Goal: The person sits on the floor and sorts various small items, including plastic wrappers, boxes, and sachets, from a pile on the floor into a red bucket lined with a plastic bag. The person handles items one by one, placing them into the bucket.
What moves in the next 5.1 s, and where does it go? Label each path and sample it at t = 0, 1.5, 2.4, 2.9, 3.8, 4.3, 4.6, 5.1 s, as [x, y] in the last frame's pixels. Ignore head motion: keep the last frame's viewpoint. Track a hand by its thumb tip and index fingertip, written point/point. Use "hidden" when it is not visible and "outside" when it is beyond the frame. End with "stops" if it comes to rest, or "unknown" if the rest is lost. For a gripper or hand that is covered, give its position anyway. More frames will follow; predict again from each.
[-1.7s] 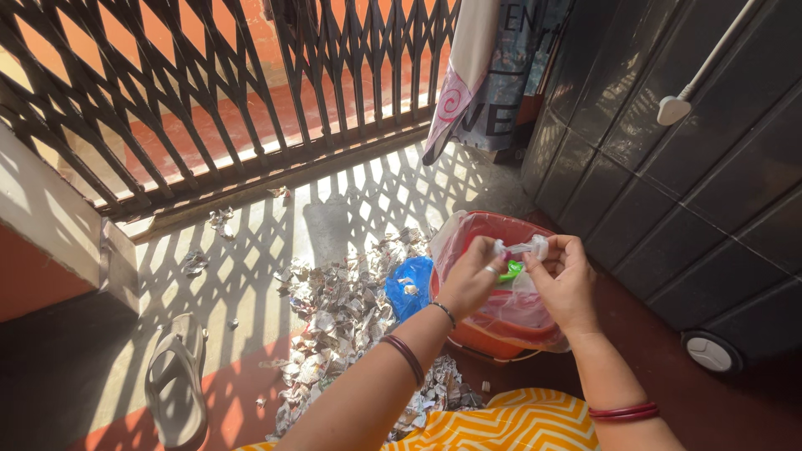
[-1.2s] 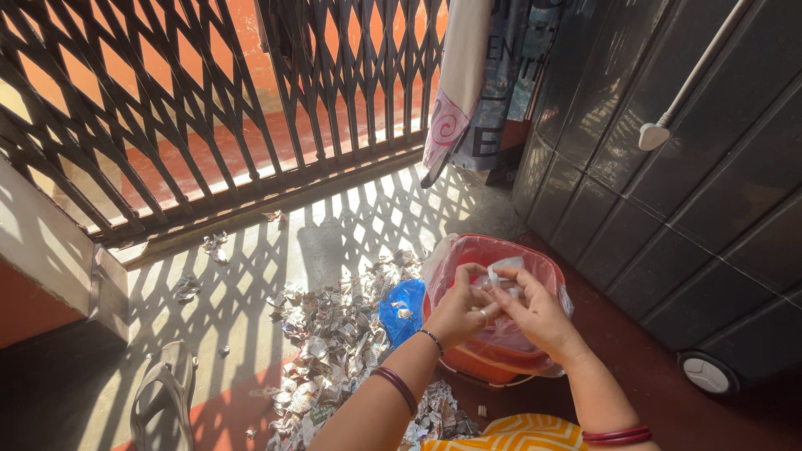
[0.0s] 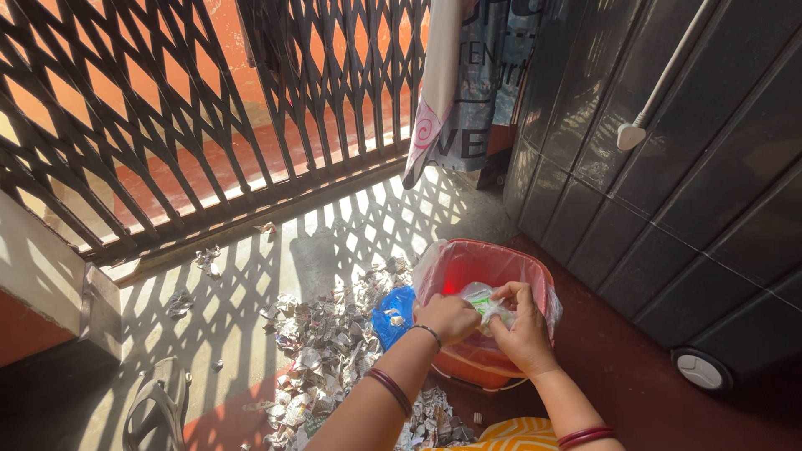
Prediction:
left hand: [473, 320]/[468, 319] [493, 326]/[496, 285] [475, 303]/[469, 302] [478, 316]/[485, 301] [465, 309]/[464, 311] [460, 306]/[462, 306] [451, 317]/[452, 303] [455, 321]/[452, 319]
right hand: [489, 315]/[500, 291] [505, 299]/[504, 290] [476, 320]/[479, 312] [488, 307]/[491, 305] [478, 323]/[486, 309] [483, 316]/[489, 314] [482, 315]/[487, 311] [465, 327]/[483, 306]

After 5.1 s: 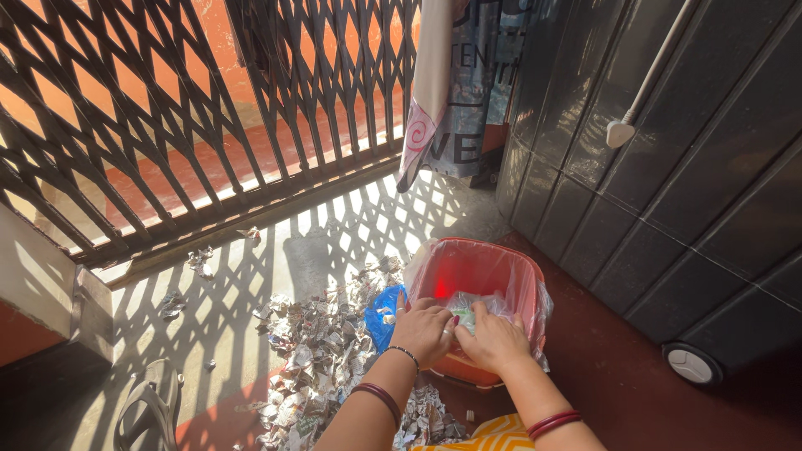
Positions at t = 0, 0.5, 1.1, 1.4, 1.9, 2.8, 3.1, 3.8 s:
white and green plastic bag: [472, 309] [469, 322] [453, 328] stops
left hand: [450, 324]/[447, 322] [484, 369]/[458, 336] [418, 435]/[410, 363] outside/[396, 407] [407, 439]/[408, 407] [452, 389]/[446, 332] [444, 405]/[444, 333] [436, 405]/[444, 331]
right hand: [461, 330]/[479, 308] [468, 315]/[482, 307] [458, 412]/[452, 402] [469, 430]/[452, 418] [429, 432]/[433, 421] [460, 318]/[456, 288] [458, 325]/[455, 284] [450, 323]/[444, 292]

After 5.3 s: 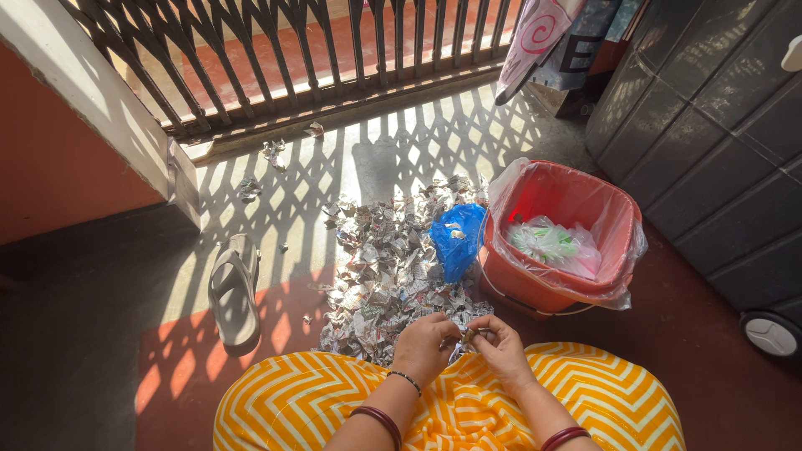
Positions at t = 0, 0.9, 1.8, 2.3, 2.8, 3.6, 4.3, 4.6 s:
crumpled grey paper scrap: [466, 336] [461, 336] [544, 211] stops
left hand: [454, 340]/[457, 336] [456, 336]/[455, 332] [445, 325]/[448, 288] [431, 340]/[442, 325] [441, 341]/[449, 322] [455, 341]/[460, 325] [459, 341]/[454, 322] [463, 340]/[460, 332]
right hand: [472, 334]/[467, 326] [473, 336]/[471, 327] [555, 202]/[550, 190] [452, 347]/[452, 325] [461, 338]/[460, 329] [478, 324]/[472, 317] [475, 328]/[467, 321] [468, 333]/[466, 324]

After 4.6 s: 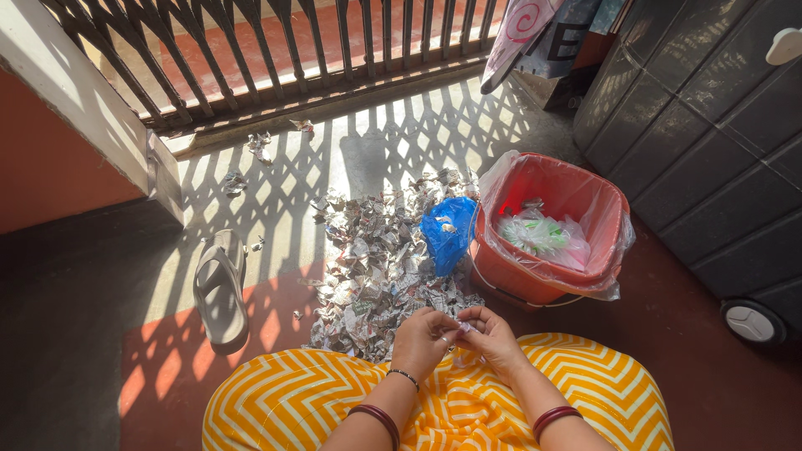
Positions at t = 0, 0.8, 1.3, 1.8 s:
left hand: [457, 333]/[454, 326] [456, 330]/[451, 325] [444, 326]/[445, 324] [463, 329]/[464, 308]
right hand: [462, 327]/[459, 317] [466, 326]/[461, 318] [456, 341]/[452, 319] [479, 319]/[472, 309]

